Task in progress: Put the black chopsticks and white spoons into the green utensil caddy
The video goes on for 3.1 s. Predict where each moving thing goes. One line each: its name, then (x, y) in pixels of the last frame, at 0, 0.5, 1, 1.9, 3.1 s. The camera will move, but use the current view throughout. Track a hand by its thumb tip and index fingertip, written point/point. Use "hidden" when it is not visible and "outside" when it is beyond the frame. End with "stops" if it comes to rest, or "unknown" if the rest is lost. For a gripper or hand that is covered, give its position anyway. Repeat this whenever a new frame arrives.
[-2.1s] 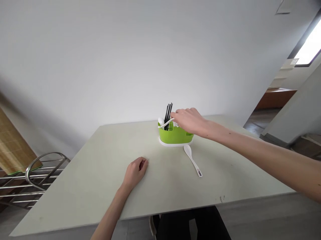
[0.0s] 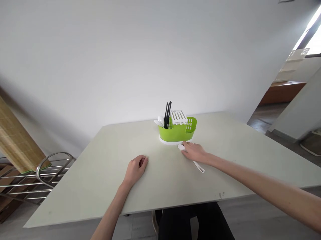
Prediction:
white plastic spoon: (192, 158) (169, 129) (160, 119) stops
green utensil caddy: (177, 131) (177, 131) (177, 131) (177, 131) (190, 126)
right hand: (183, 150)/(184, 148) (165, 122)/(166, 121) (162, 121)/(162, 118) (167, 133)/(166, 131) (213, 137)/(202, 126)

